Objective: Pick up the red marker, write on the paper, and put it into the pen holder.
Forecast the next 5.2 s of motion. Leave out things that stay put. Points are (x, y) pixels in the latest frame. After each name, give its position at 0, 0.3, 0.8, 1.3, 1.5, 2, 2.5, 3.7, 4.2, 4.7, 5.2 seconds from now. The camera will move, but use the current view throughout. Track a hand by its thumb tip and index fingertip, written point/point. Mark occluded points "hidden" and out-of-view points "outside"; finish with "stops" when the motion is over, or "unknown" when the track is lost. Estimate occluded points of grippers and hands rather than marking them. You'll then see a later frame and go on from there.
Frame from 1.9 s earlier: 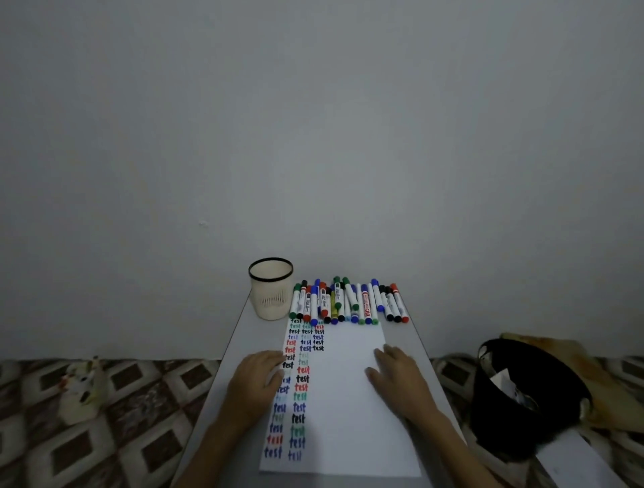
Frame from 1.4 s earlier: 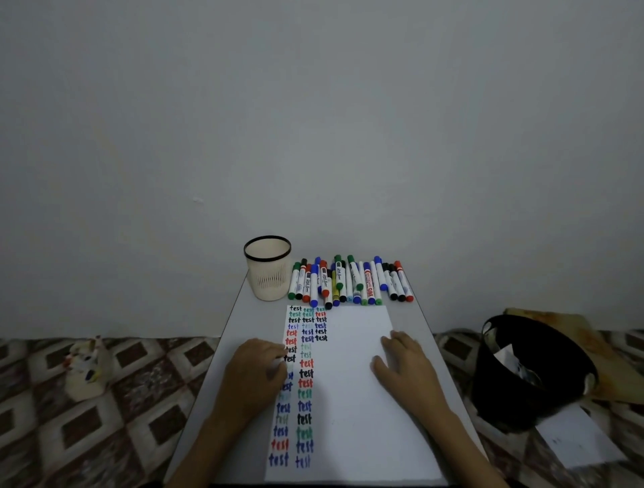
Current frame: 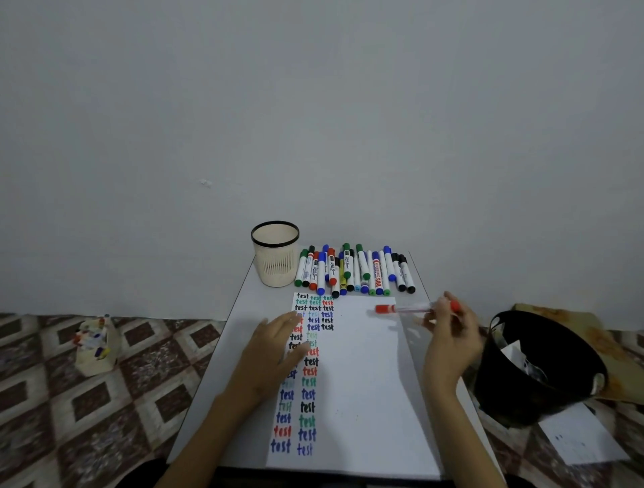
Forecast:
red whiteboard marker: (417, 308) (367, 328) (374, 329) (371, 329) (382, 326) (365, 303) (358, 306) (357, 305) (360, 304) (360, 305) (363, 309)
left hand: (311, 340)/(301, 308) (348, 330)/(354, 325) (353, 339)/(354, 337) (352, 343)/(355, 340) (313, 331)/(322, 326) (287, 342)/(294, 327) (288, 345)/(295, 340) (287, 344)/(294, 340) (285, 340)/(294, 337) (274, 330)/(285, 320) (291, 347)/(283, 324)
right hand: (443, 303)/(443, 295) (384, 314)/(374, 311) (362, 327)/(355, 331) (359, 329)/(352, 329) (366, 319)/(366, 323) (325, 308)/(339, 306) (330, 318)/(339, 315) (330, 318)/(340, 315) (334, 316)/(343, 315) (335, 315)/(342, 313) (332, 296)/(340, 299)

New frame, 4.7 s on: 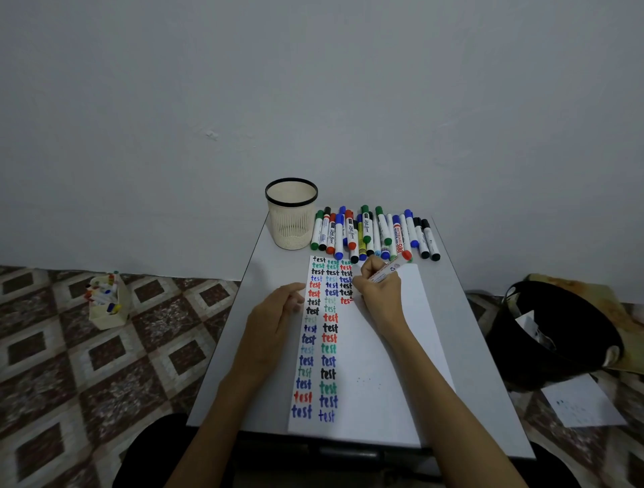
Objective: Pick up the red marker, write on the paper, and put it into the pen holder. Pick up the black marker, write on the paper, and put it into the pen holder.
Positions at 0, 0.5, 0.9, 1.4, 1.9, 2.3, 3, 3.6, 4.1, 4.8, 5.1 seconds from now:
red whiteboard marker: (383, 272) (388, 276) (367, 294) (363, 298) (340, 300) (333, 307) (316, 298) (312, 154) (297, 188) (278, 195) (278, 195)
left hand: (293, 296)/(304, 286) (310, 314)/(303, 290) (306, 316)/(298, 283) (300, 309)/(297, 288) (298, 309)/(295, 295) (298, 311)/(296, 298) (292, 302)/(288, 286) (303, 304)/(300, 280) (300, 304)/(304, 289) (304, 307)/(305, 293) (304, 308)/(306, 293)
right hand: (355, 281)/(365, 280) (355, 262)/(363, 265) (349, 274)/(355, 289) (356, 294)/(357, 292) (339, 297)/(346, 296) (333, 312)/(333, 300) (320, 303)/(323, 288) (311, 154)/(336, 111) (294, 184)/(296, 172) (433, 255)/(434, 247) (447, 252)/(447, 245)

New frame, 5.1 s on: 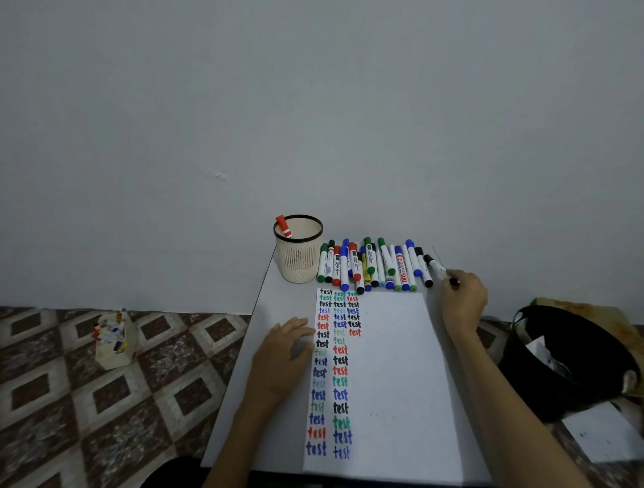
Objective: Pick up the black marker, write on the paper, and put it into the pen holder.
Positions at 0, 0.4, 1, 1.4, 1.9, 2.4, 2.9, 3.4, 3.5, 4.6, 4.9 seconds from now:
black whiteboard marker: (441, 272) (379, 301) (348, 338) (348, 339) (397, 317) (381, 313) (374, 314) (375, 314) (380, 314) stops
left hand: (314, 341)/(315, 325) (324, 335)/(312, 306) (334, 350)/(334, 332) (332, 351)/(338, 333) (317, 352)/(326, 332) (323, 347)/(325, 333) stops
right hand: (450, 280)/(449, 273) (409, 288)/(405, 281) (334, 336)/(332, 342) (334, 335)/(333, 337) (374, 306)/(374, 303) (354, 323)/(362, 321) (349, 325)/(360, 323) (350, 326)/(361, 325) (354, 323)/(365, 322) (358, 321)/(371, 322) (360, 320)/(369, 320)

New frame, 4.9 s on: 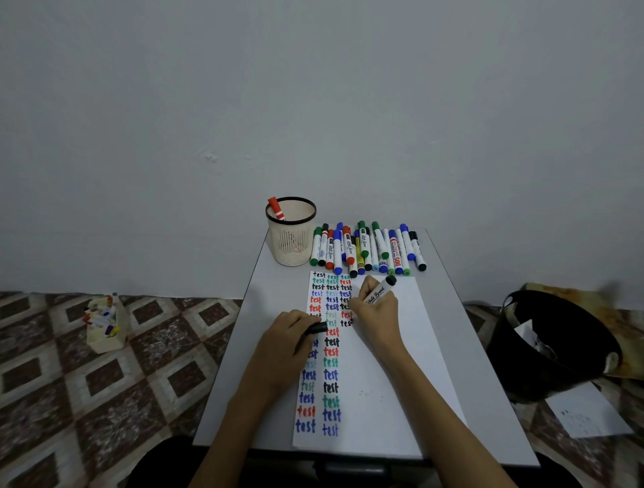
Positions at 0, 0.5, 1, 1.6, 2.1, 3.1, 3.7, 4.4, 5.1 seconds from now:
black whiteboard marker: (374, 296) (375, 295) (369, 309) (365, 305) (348, 317) (338, 288) (296, 203) (290, 217) (290, 217)
black whiteboard marker: (418, 251) (418, 251) (418, 251) (418, 251) (418, 251) (418, 251) (418, 251) (416, 247) (370, 270)
left hand: (316, 332)/(319, 317) (312, 324)/(317, 310) (311, 321)/(318, 310) (302, 315)/(309, 305) (311, 322)/(314, 316) (309, 316)/(298, 288) (312, 321)/(309, 296) (315, 326)/(309, 297) (323, 323)/(307, 286)
right hand: (353, 302)/(362, 302) (346, 294)/(356, 290) (358, 310)/(359, 306) (361, 308)/(366, 303) (346, 318)/(352, 313) (331, 292)/(329, 283) (299, 202)/(294, 180) (416, 257)/(424, 249) (388, 249)/(382, 247)

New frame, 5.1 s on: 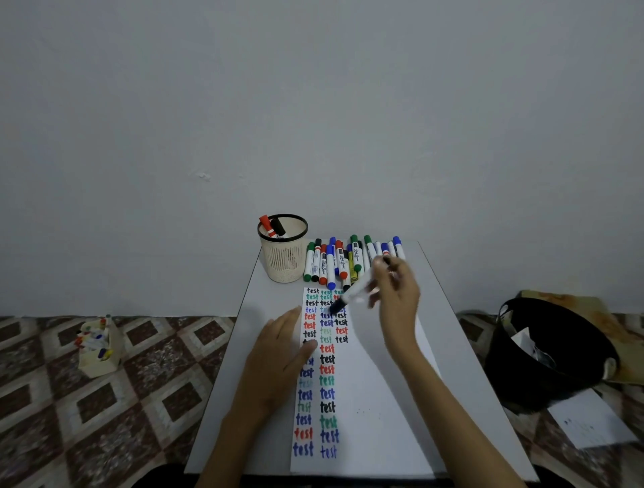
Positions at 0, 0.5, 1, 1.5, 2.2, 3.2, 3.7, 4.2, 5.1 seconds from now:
black whiteboard marker: (360, 286) (321, 321) (321, 319) (372, 316) (364, 320) (366, 320) (369, 318) (369, 319) (353, 324)
left hand: (316, 340)/(299, 303) (309, 341)/(314, 338) (307, 342)/(312, 330) (303, 343)/(310, 332) (306, 346)/(307, 338) (306, 347)/(307, 339) (302, 344)/(306, 338) (301, 341)/(306, 331) (304, 343)/(303, 327)
right hand: (378, 263)/(372, 262) (301, 328)/(312, 339) (307, 325)/(308, 321) (337, 316)/(354, 318) (338, 331)/(348, 329) (341, 333)/(353, 331) (342, 332)/(357, 329) (347, 330)/(356, 326) (342, 326)/(346, 321)

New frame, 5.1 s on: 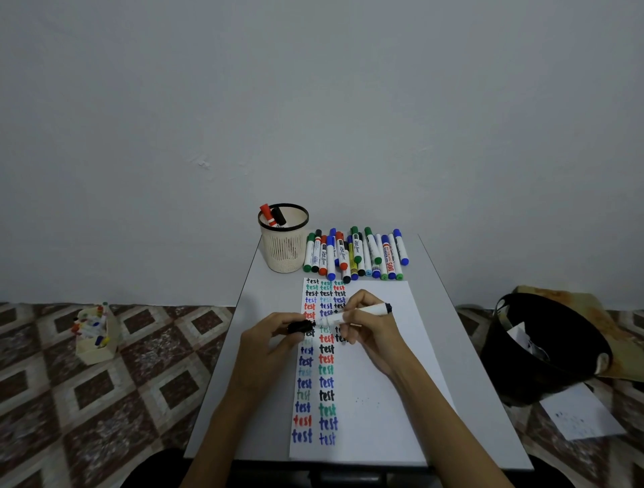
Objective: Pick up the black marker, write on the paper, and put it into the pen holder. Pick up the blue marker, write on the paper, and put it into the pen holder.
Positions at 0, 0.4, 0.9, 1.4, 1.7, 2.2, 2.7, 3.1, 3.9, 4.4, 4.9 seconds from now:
black whiteboard marker: (354, 314) (324, 322) (320, 330) (311, 321) (314, 222) (296, 213) (292, 220) stops
blue whiteboard marker: (401, 247) (401, 247) (401, 247) (401, 247) (401, 247) (401, 247) (401, 247) (409, 251) (399, 266) (327, 322) (323, 321)
left hand: (304, 332)/(303, 316) (290, 330)/(290, 313) (295, 336)/(296, 321) (288, 327)/(287, 310) (298, 323)/(291, 298) (303, 330)/(305, 310) (306, 333)/(305, 311) (311, 334)/(304, 314) (315, 333)/(301, 302) (315, 334)/(318, 328) (313, 336)/(316, 319)
right hand: (342, 317)/(347, 312) (324, 328)/(329, 317) (321, 328)/(318, 327) (306, 327)/(306, 313) (308, 224)/(314, 198) (302, 206)/(300, 198) (398, 248)/(397, 234) (413, 266)/(416, 262) (420, 259)/(421, 253) (308, 323)/(310, 311) (312, 317)/(314, 314)

